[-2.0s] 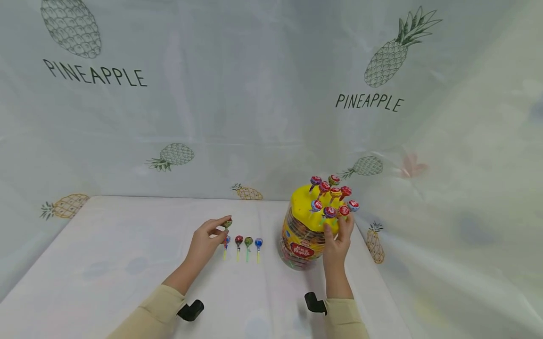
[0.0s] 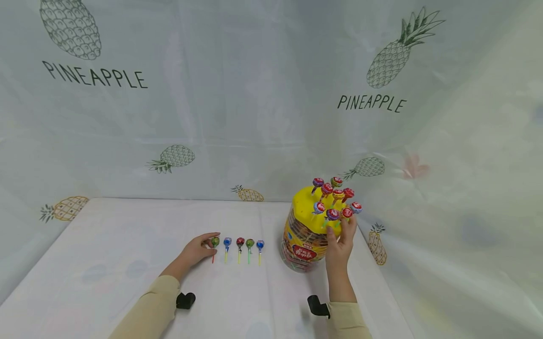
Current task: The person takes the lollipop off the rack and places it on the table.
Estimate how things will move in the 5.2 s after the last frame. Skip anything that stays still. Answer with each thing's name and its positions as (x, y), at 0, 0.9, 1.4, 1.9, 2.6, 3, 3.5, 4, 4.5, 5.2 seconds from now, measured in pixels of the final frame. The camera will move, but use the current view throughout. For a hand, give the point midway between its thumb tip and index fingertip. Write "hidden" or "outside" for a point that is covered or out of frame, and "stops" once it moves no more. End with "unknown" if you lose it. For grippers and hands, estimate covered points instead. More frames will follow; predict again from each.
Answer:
left hand: (217, 245) (216, 248) (216, 248) (213, 247) (256, 208) (295, 195) (323, 191) stops
right hand: (336, 220) (335, 220) (336, 220) (336, 220) (336, 221) (336, 221) (336, 222) (337, 222) (337, 222) (352, 219)

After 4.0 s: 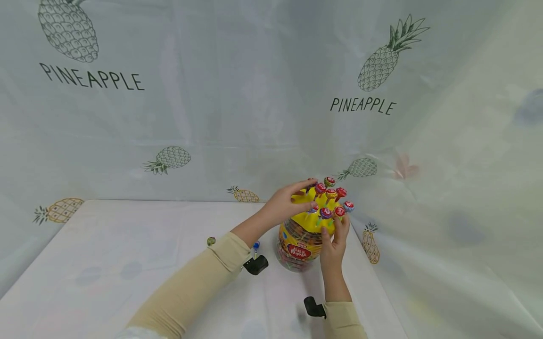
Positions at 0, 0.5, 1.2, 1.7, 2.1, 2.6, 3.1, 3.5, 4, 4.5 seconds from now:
purple lollipop with yellow stick: (311, 184) (311, 184) (311, 184) (304, 176) (267, 183) (225, 216) (206, 232) (199, 237) (198, 241) (199, 241)
left hand: (319, 192) (318, 191) (319, 191) (309, 183) (268, 189) (226, 219) (207, 235) (200, 243) (199, 247) (200, 247)
right hand: (331, 221) (330, 221) (345, 218) (341, 209) stops

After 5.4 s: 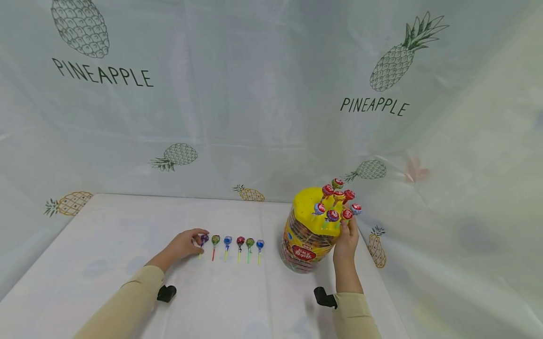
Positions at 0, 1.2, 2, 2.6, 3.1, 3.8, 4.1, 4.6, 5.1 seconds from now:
red lollipop with red stick: (327, 191) (327, 191) (327, 191) (328, 192) (325, 183) (265, 191) (244, 206) (213, 222) (194, 233)
left hand: (204, 246) (273, 200) (327, 199) (333, 201) (329, 189) (267, 196) (246, 209) (213, 226) (195, 238)

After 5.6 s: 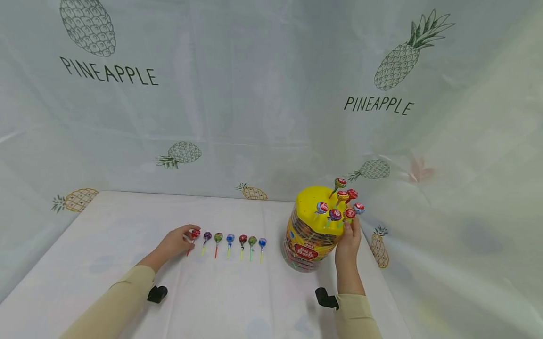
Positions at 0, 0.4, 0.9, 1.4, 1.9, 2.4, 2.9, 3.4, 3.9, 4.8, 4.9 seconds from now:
green lollipop with red stick: (340, 184) (340, 184) (340, 184) (340, 184) (340, 184) (340, 184) (340, 184) (340, 184) (339, 184) (302, 178) (293, 185)
left hand: (195, 241) (194, 242) (196, 242) (195, 241) (222, 217) (276, 213) (317, 206) (341, 184) (350, 190) (308, 180) (297, 186)

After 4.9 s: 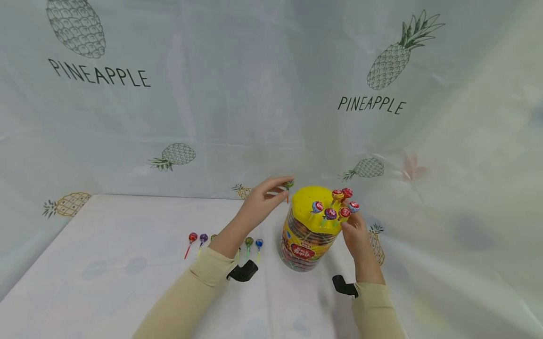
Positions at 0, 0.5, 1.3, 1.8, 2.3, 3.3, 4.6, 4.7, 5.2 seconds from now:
green lollipop with red stick: (288, 186) (265, 222) (254, 254) (254, 260) (257, 267) stops
left hand: (293, 186) (266, 222) (257, 259) (258, 267) (262, 275) (262, 277) (267, 243) (274, 232) (305, 207)

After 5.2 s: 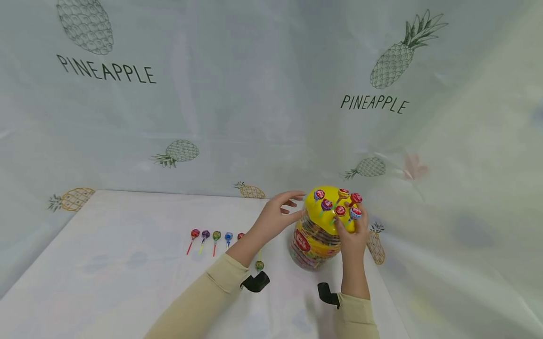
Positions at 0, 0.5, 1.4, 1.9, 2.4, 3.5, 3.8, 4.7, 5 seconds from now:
blue lollipop with yellow stick: (319, 196) (319, 196) (321, 196) (320, 196) (311, 192) (269, 236) (257, 247) (247, 259) (249, 263)
left hand: (307, 204) (324, 203) (327, 200) (328, 198) (316, 196) (273, 238) (259, 252) (251, 265) (252, 270)

